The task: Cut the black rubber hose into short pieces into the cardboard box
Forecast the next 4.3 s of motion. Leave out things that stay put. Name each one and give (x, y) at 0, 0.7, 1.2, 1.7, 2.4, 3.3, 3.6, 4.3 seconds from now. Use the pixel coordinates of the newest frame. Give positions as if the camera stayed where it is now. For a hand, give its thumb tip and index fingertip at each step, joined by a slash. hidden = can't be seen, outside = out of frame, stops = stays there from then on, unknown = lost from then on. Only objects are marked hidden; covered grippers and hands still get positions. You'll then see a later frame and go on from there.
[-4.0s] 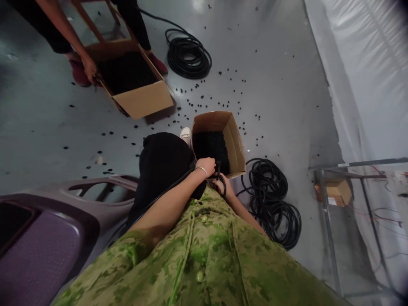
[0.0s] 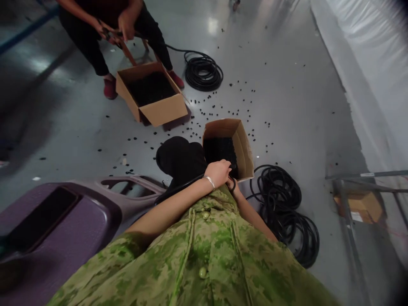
long black rubber hose: (175, 190) (176, 181) (170, 179) (172, 179) stops
left hand: (229, 168)/(229, 168) (227, 162)/(226, 162) (222, 162)/(224, 162) stops
right hand: (225, 172)/(222, 174) (227, 180)/(226, 176) (221, 180)/(222, 174) (223, 179)/(223, 174) unknown

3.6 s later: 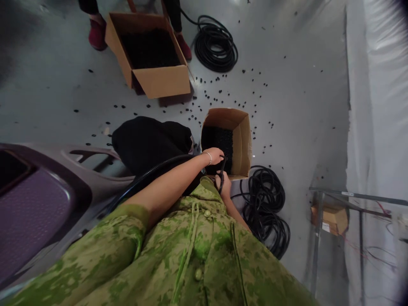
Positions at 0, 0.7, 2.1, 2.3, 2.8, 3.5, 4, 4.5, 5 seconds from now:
left hand: (222, 158)/(223, 158) (221, 159)/(219, 160) (217, 164)/(215, 162) (219, 163)/(216, 163) (218, 161)/(216, 161) (220, 156)/(216, 155) stops

